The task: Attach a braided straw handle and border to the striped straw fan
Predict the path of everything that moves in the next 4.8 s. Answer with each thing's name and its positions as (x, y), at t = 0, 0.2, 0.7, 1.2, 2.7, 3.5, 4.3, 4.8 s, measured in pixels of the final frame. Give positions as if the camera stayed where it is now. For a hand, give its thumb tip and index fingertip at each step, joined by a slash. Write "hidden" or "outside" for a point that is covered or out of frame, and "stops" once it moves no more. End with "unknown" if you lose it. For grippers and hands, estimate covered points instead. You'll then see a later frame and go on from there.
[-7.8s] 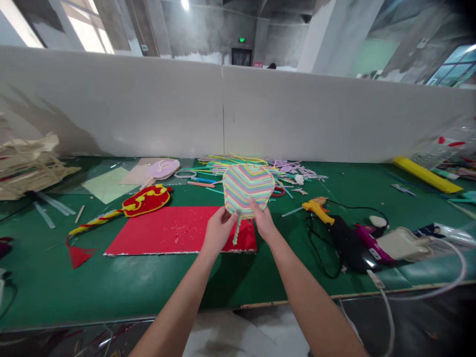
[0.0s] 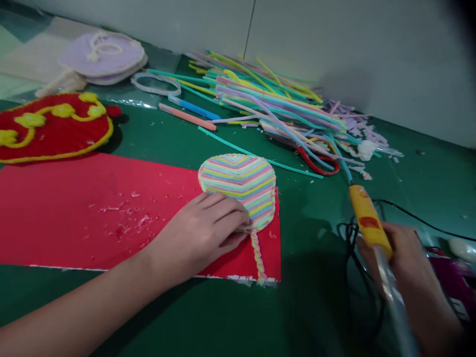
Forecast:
yellow hot glue gun: (370, 224) (364, 214) stops
left hand: (244, 231)/(248, 226) (243, 230)/(248, 226) (243, 232)/(246, 227) (243, 235)/(246, 227) (212, 245)/(239, 238) (223, 248)/(239, 236) (213, 245)/(237, 235) (211, 243)/(238, 235)
right hand: (358, 240)/(364, 229) (357, 225)/(368, 214) (306, 251)/(302, 250) (258, 244)/(261, 247) (259, 238)/(257, 248) (254, 238)/(253, 250) (256, 236)/(254, 251) (257, 237)/(258, 252)

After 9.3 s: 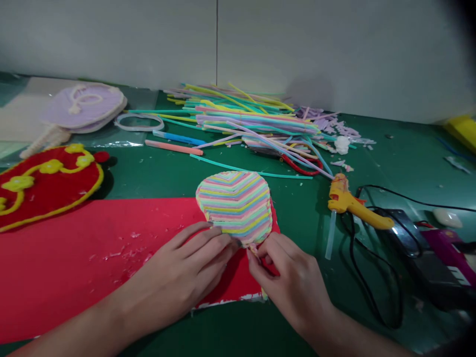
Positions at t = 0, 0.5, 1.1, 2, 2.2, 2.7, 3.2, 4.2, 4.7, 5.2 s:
left hand: (221, 265)/(238, 250) (221, 267)/(238, 251) (220, 266)/(236, 252) (219, 263)/(238, 250) (219, 264)/(238, 252) (219, 269)/(237, 253) (219, 268)/(237, 251) (220, 269)/(237, 252) (219, 268)/(237, 252) (223, 269)/(245, 257)

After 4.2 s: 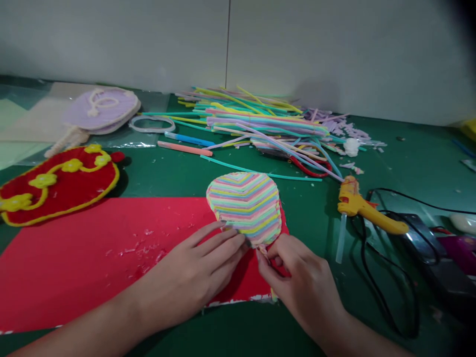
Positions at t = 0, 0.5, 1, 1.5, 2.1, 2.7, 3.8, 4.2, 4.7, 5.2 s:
pastel striped fan with braided handle: (245, 206) (245, 206) (245, 206) (245, 206) (246, 206) (250, 206) (253, 211) stops
left hand: (230, 267)/(247, 252) (229, 267)/(247, 251) (234, 268)/(256, 257) (235, 267)/(253, 248) (237, 262)/(252, 252) (235, 261)/(254, 249) (246, 232)/(248, 234) (255, 237)/(247, 233) (255, 240)/(247, 232) (254, 243)/(249, 235)

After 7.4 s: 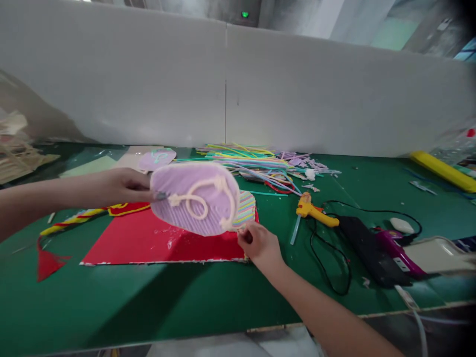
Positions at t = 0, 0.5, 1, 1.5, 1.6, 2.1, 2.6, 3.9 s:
lilac fan with cream loop decoration: (196, 198) (198, 208) (199, 190) (204, 217) (200, 202) (206, 226) (198, 242) (221, 204)
left hand: (158, 199)/(138, 201) (176, 205)/(155, 208) (178, 195)/(156, 199) (175, 202)/(154, 205) (175, 206)/(156, 209) (173, 203)/(150, 203) (167, 216)/(149, 220) (192, 198)/(173, 206)

